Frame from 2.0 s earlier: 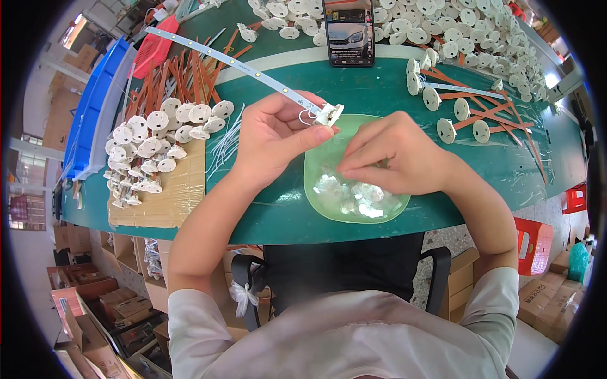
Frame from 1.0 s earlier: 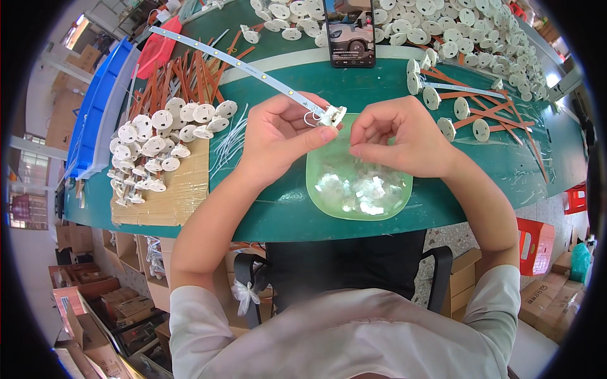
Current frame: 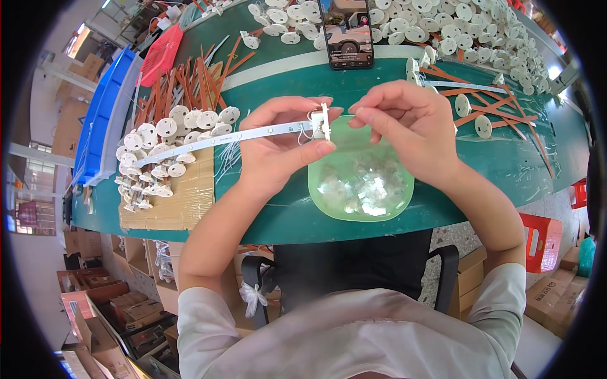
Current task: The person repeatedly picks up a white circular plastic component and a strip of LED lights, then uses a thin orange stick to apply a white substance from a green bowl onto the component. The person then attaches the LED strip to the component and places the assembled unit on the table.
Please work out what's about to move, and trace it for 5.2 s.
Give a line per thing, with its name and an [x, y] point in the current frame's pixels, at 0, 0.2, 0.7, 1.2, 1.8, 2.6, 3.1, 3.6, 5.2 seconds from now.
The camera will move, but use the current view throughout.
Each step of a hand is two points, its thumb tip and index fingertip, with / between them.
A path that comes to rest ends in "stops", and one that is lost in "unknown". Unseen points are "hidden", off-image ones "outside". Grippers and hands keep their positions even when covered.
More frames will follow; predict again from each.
LED strip with round white base: [237, 136] [244, 142] [247, 145] [243, 142] [249, 116] [147, 54] hidden hidden hidden
LED strip with round white base: [456, 84] [456, 84] [456, 84] [456, 84] [456, 84] [456, 84] [456, 84] [468, 84] [290, 67]
left hand: [326, 149]/[315, 101] [326, 161]/[314, 107] [327, 169]/[318, 113] [332, 175]/[325, 121] [328, 159]/[324, 112] [196, 84]/[184, 61] [167, 97]/[149, 100] [318, 108]/[304, 101] [327, 150]/[351, 117]
right hand: [364, 113]/[357, 107] [355, 140]/[348, 129] [348, 153]/[342, 143] [353, 157]/[355, 145] [347, 148]/[347, 139] [341, 151]/[357, 125] [347, 158]/[369, 153] [401, 74]/[425, 75] [368, 141]/[363, 129]

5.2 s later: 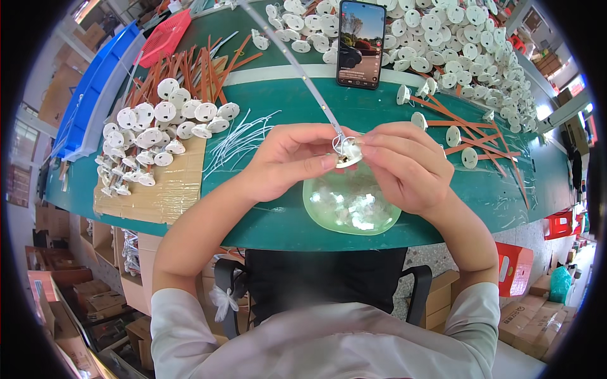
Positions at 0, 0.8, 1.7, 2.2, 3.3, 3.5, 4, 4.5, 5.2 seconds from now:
LED strip with round white base: [302, 74] [306, 80] [293, 95] [295, 91] [241, 110] [242, 109] [240, 110] [238, 110] [235, 115]
left hand: [330, 160]/[355, 133] [337, 166]/[350, 139] [330, 192]/[350, 146] [333, 171]/[347, 129] [330, 163]/[325, 120] [331, 163]/[326, 119] [332, 158]/[326, 110] [330, 157]/[326, 110] [332, 178]/[340, 131]
right hand: [368, 157]/[369, 146] [350, 170]/[350, 150] [354, 172]/[351, 158] [358, 164]/[353, 145] [348, 206]/[343, 198] [349, 201]/[346, 195] [352, 170]/[346, 164] [353, 178]/[348, 171] [366, 135]/[362, 131]

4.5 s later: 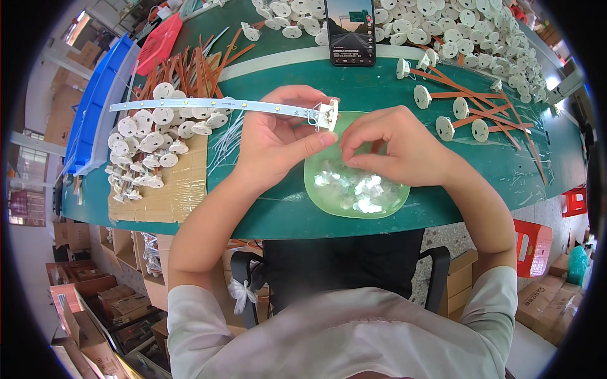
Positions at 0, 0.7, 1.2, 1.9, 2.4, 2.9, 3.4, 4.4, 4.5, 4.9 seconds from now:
left hand: [329, 140]/[320, 91] [333, 161]/[336, 112] [344, 173]/[354, 127] [345, 167]/[353, 119] [346, 167]/[353, 120] [347, 167]/[351, 119] [344, 162]/[347, 119] [346, 158]/[349, 117] [345, 157]/[348, 116] [346, 163]/[350, 122]
right hand: [356, 160]/[350, 153] [365, 113]/[360, 109] [364, 125]/[361, 120] [367, 119]/[366, 116] [367, 116]/[365, 117] [365, 118]/[361, 107] [370, 113]/[358, 97] [364, 119]/[358, 109] [364, 118]/[356, 107] [364, 123]/[353, 110]

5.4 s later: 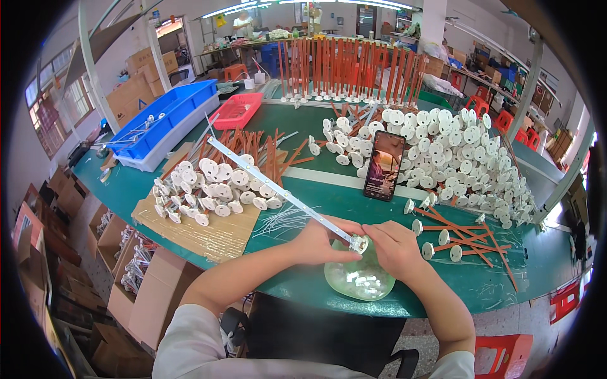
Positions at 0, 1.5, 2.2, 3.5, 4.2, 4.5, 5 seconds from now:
LED strip with round white base: [288, 196] [279, 221] [285, 115] [312, 140] [289, 110] [293, 111] [232, 108]
left hand: [357, 259]/[365, 233] [360, 256]/[366, 232] [374, 152]/[378, 107] [367, 169]/[376, 131] [355, 159]/[345, 94] [359, 180]/[339, 95] [246, 163]/[259, 121]
right hand: [374, 239]/[367, 228] [373, 235]/[372, 231] [409, 139]/[410, 131] [383, 163]/[389, 152] [386, 158]/[395, 145] [378, 170]/[376, 170] [371, 182]/[381, 178]

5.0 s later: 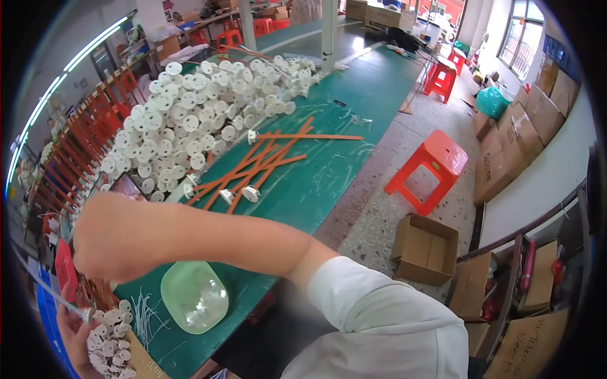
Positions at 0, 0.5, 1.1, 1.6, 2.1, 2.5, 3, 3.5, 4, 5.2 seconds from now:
LED strip with round white base: [52, 293] [71, 289] [95, 284] stops
LED strip with round white base: [197, 202] [197, 202] [197, 202] [197, 202] [197, 202] [197, 202] [221, 184] [150, 222] [123, 228] [93, 248]
left hand: [88, 320]/[65, 282] [94, 352]/[94, 357] [81, 332]/[80, 338] unknown
right hand: [104, 270]/[109, 256] [137, 218]/[132, 198] [155, 201]/[133, 181] [168, 194]/[137, 179] [152, 203]/[134, 190] [131, 154]/[138, 148] [190, 206]/[194, 192] [151, 239]/[154, 239] [162, 282]/[152, 283] [166, 282]/[149, 280]

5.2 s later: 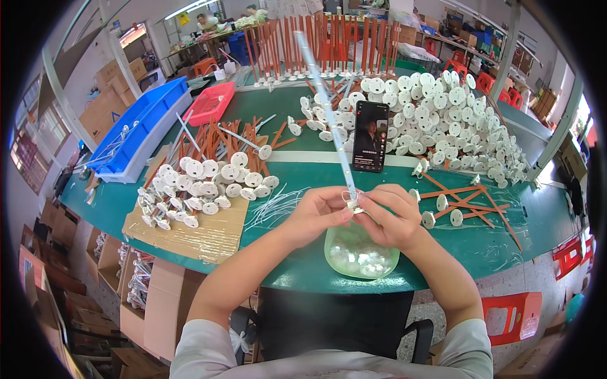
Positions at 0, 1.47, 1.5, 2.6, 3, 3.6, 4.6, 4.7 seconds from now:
LED strip with round white base: [331, 123] [281, 159] [280, 159] [277, 162] [281, 169] [284, 176] [288, 183] [289, 185]
left hand: [350, 211]/[361, 194] [341, 199]/[344, 188] [341, 199]/[344, 188] [344, 206]/[347, 186] [350, 228]/[358, 203] [348, 222]/[355, 196] stops
right hand: [360, 212]/[361, 198] [354, 249]/[355, 248] [353, 248]/[354, 247] [371, 192]/[369, 185] [368, 202]/[367, 199] [368, 197]/[367, 193] [361, 218]/[363, 211] [362, 216]/[364, 210]

